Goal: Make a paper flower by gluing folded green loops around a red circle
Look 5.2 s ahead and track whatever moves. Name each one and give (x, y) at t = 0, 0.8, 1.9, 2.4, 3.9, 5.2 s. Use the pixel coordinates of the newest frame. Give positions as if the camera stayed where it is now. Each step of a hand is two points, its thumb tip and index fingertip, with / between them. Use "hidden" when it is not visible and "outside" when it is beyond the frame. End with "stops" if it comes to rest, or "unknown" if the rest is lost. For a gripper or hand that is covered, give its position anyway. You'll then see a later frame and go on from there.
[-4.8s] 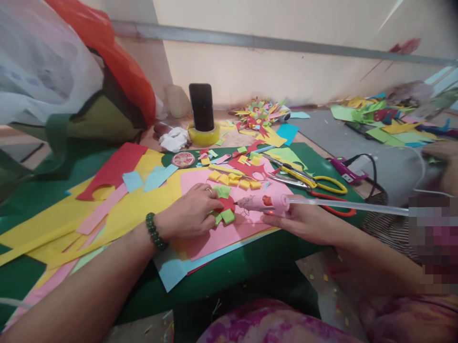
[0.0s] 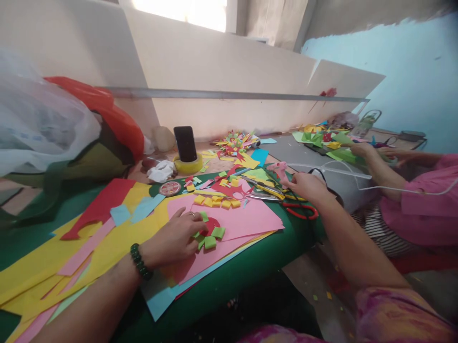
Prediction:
folded green paper loop: hidden (232, 170) (211, 187) (216, 221) hidden hidden
left hand: (200, 238)/(206, 242) (194, 240)/(204, 240) (213, 191)/(206, 197) (198, 232)/(209, 239) stops

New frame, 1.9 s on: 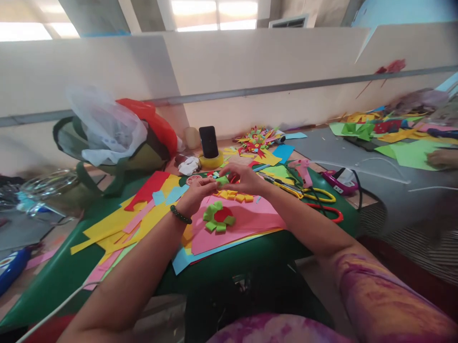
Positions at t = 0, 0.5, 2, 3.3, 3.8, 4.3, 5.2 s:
folded green paper loop: (223, 180) (227, 210) hidden hidden hidden hidden hidden
left hand: (224, 184)/(219, 188) (211, 217)/(220, 224) (212, 219)/(223, 225) (213, 218)/(222, 226) stops
right hand: (220, 184)/(221, 179) (229, 213)/(231, 214) (227, 210)/(227, 218) (238, 212)/(228, 217) (236, 215)/(230, 221) (236, 213)/(229, 218) (233, 212)/(227, 219)

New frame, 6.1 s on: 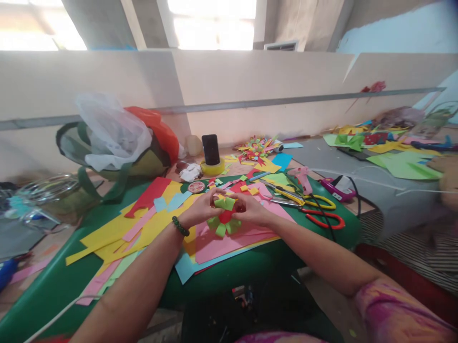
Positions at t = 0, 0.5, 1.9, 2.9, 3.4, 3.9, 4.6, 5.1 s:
pink hot glue gun: (301, 175) (301, 175) (301, 175) (301, 175) (301, 175) hidden hidden (321, 157)
green paper flower with red center: (225, 215) (229, 197) (229, 194) (228, 197) (211, 185) (195, 176) (220, 196) (220, 216)
left hand: (227, 211)/(227, 197) (228, 201)/(228, 199) (229, 199)/(230, 194) (231, 201)/(230, 197) (214, 188)/(211, 183) (198, 180)/(194, 176) (222, 200)/(219, 195) (218, 216)/(214, 210)
right hand: (231, 216)/(225, 199) (234, 201)/(236, 192) (231, 212)/(230, 205) (233, 199)/(234, 189) (241, 189)/(243, 183) (283, 186)/(280, 184) unknown

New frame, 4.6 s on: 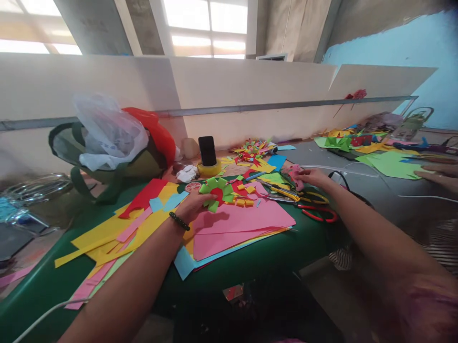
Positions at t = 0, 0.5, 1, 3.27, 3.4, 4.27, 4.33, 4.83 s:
pink hot glue gun: hidden (312, 154) hidden hidden hidden (286, 174) stops
green paper flower with red center: (217, 193) (217, 213) (219, 217) (217, 216) (212, 209) (180, 169) stops
left hand: (219, 197)/(216, 193) (216, 214)/(212, 208) (219, 218)/(209, 212) (217, 219)/(208, 215) (214, 211)/(209, 207) (179, 171)/(177, 167) stops

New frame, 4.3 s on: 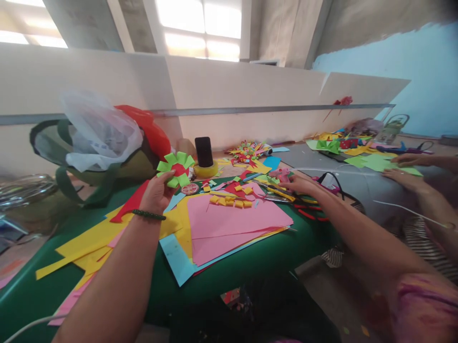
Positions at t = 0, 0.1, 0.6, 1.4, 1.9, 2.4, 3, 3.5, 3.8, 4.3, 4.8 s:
green paper flower with red center: (177, 170) (177, 170) (179, 168) (183, 172) (188, 175) (191, 176) (196, 182) (194, 181) (195, 181) stops
narrow yellow paper strip: (227, 194) (227, 194) (227, 194) (225, 195) (230, 183) (234, 182) (220, 189) (221, 189) (215, 196) stops
left hand: (177, 172)/(174, 168) (177, 172)/(174, 168) (178, 172)/(174, 167) (182, 174)/(178, 169) (185, 175)/(183, 171) (189, 177)/(184, 177) (197, 182)/(191, 182) (195, 182)/(191, 178) (196, 182)/(192, 178) (199, 183)/(195, 180) (198, 184)/(196, 181)
right hand: (279, 184)/(291, 190) (281, 186)/(294, 192) (239, 184)/(240, 188) (219, 192)/(221, 192) (220, 172)/(227, 176) (223, 170)/(228, 176) (212, 183)/(217, 186) (214, 181)/(218, 187) (208, 190)/(215, 196) stops

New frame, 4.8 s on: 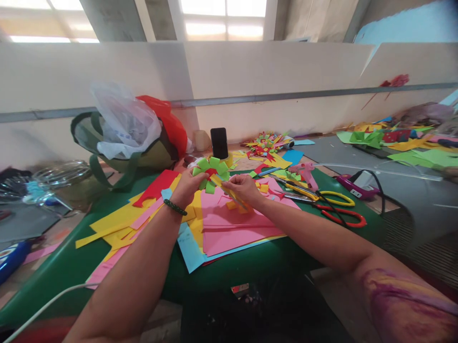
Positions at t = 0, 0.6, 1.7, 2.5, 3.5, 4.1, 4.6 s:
green paper flower with red center: (211, 173) (212, 173) (213, 174) (215, 175) (220, 176) (216, 174) (216, 174)
left hand: (212, 175)/(209, 172) (215, 175)/(213, 174) (212, 176)/(210, 174) (213, 176)/(209, 176) (226, 182)/(221, 180) (218, 182)/(217, 178) (220, 183)/(217, 178)
right hand: (220, 182)/(226, 189) (221, 182)/(226, 190) (220, 179)/(230, 186) (219, 184)/(225, 179) (223, 182)/(225, 175) stops

